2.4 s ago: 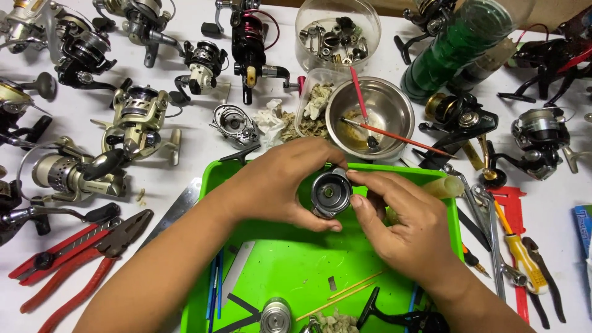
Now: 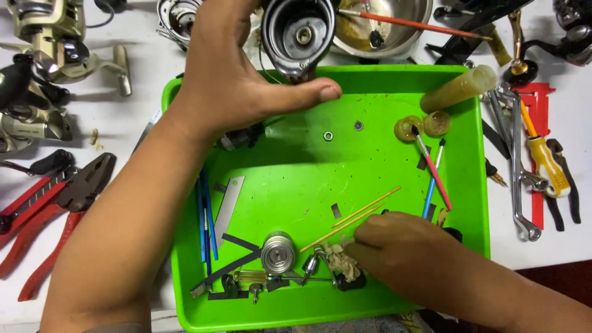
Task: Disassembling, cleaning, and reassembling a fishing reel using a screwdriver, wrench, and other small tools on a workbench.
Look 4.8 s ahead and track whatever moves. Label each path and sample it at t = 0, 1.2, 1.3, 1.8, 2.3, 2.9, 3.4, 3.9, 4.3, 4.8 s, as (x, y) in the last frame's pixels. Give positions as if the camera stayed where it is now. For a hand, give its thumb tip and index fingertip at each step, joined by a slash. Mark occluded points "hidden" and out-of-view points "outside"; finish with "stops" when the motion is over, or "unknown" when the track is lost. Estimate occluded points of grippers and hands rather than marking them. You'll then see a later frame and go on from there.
black reel rotor with bail wire: (299, 35) (310, 49) (316, 50) (332, 81) (342, 82) (348, 90) (348, 113) (353, 76) (356, 82) (357, 93)
crumpled stained tissue: (340, 261) (324, 271) (324, 271) (324, 271) hidden hidden hidden hidden hidden hidden
left hand: (337, 85)/outside (323, 123)/outside (312, 118)/(327, 8) (307, 119)/(351, 59) (338, 144)/(368, 35) (347, 144)/(379, 37) (352, 168)/(380, 61) (350, 124)/(374, 38) (358, 119)/(373, 58) (359, 129)/(374, 65)
right hand: (354, 255)/(355, 252) (398, 79)/outside (390, 63)/(394, 10) (403, 65)/(398, 35) (407, 68)/(402, 40) (418, 66)/(403, 50) (394, 95)/(403, 72) (400, 90)/(417, 68) (388, 105)/(410, 86) (388, 115)/(407, 99)

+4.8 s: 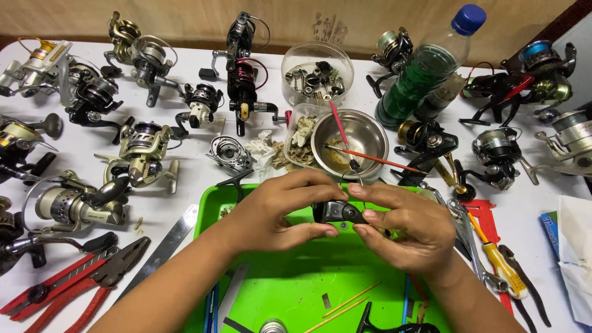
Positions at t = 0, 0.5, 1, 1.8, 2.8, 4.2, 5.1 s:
black reel rotor with bail wire: (335, 212) (333, 200) (336, 208) (335, 207) (331, 206) (326, 183) (323, 181)
left hand: (336, 234)/(343, 199) (337, 223)/(344, 187) (335, 207)/(346, 187) (330, 195)/(346, 192) (327, 182)/(341, 195) (330, 205)/(333, 154) (323, 202)/(331, 153)
right hand: (356, 226)/(365, 218) (354, 211)/(361, 202) (353, 200)/(359, 189) (355, 196)/(358, 180) (362, 190)/(360, 185) (350, 179)/(349, 175) (360, 176)/(354, 160)

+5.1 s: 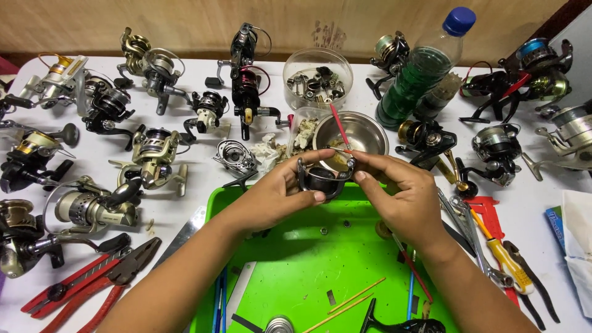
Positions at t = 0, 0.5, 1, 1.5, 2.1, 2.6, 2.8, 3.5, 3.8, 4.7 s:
black reel rotor with bail wire: (324, 179) (326, 181) (326, 186) (325, 187) (330, 190) (317, 191) (317, 192) (315, 184) (315, 186) (311, 180)
long wooden skewer: (338, 313) (338, 313) (338, 313) (338, 313) (338, 313) (338, 313) (338, 313) (338, 313) (331, 315) (340, 298)
left hand: (324, 199)/(331, 152) (323, 203)/(332, 166) (327, 204)/(337, 173) (326, 209)/(336, 170) (324, 217)/(338, 155) (311, 207)/(341, 180) (312, 208)/(336, 182) (307, 181)/(339, 180) (307, 178)/(338, 183) (299, 169)/(337, 177)
right hand: (359, 173)/(352, 157) (359, 175)/(356, 153) (360, 180)/(357, 158) (361, 186)/(358, 162) (359, 206)/(370, 185) (353, 180)/(352, 176) (350, 181)/(348, 177) (373, 244)/(361, 224) (364, 295)/(364, 295) (361, 296)/(364, 294)

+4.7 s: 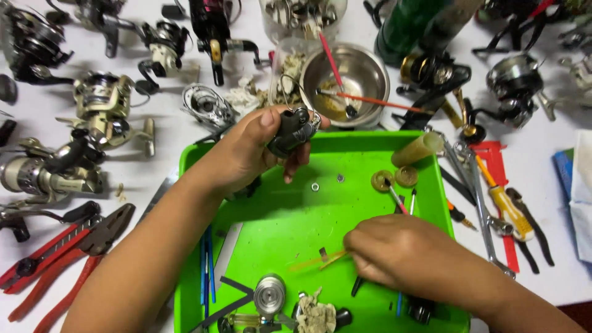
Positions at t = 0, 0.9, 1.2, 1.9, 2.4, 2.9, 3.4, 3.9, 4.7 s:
black reel rotor with bail wire: (293, 131) (333, 119) (333, 123) (327, 124) stops
long wooden skewer: (331, 258) (461, 89) (455, 96) (451, 99) (450, 101) (445, 101) (441, 104) (445, 102) (447, 110)
left hand: (276, 116)/(327, 125) (323, 111)/(355, 119) (320, 112)/(356, 122) (314, 109)/(358, 123) (311, 111)/(353, 126) (308, 106)/(348, 131) (307, 106)/(341, 138) (304, 106)/(339, 142) (304, 104)/(345, 138)
right hand: (354, 254)/(357, 252) (401, 105)/(416, 101) (396, 113)/(412, 106) (390, 117)/(400, 112) (389, 119)/(399, 115) (385, 119)/(393, 117) (382, 122)/(390, 119) (385, 123)/(395, 120) (387, 125)/(396, 123)

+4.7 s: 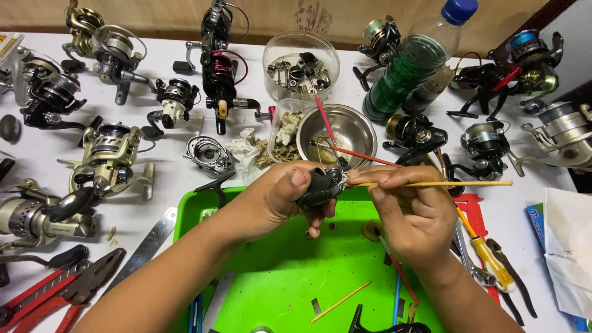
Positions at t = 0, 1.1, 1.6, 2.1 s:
right hand: (378, 189)/(387, 189) (387, 179)/(399, 178) (385, 179)/(396, 179) (378, 186)/(385, 182)

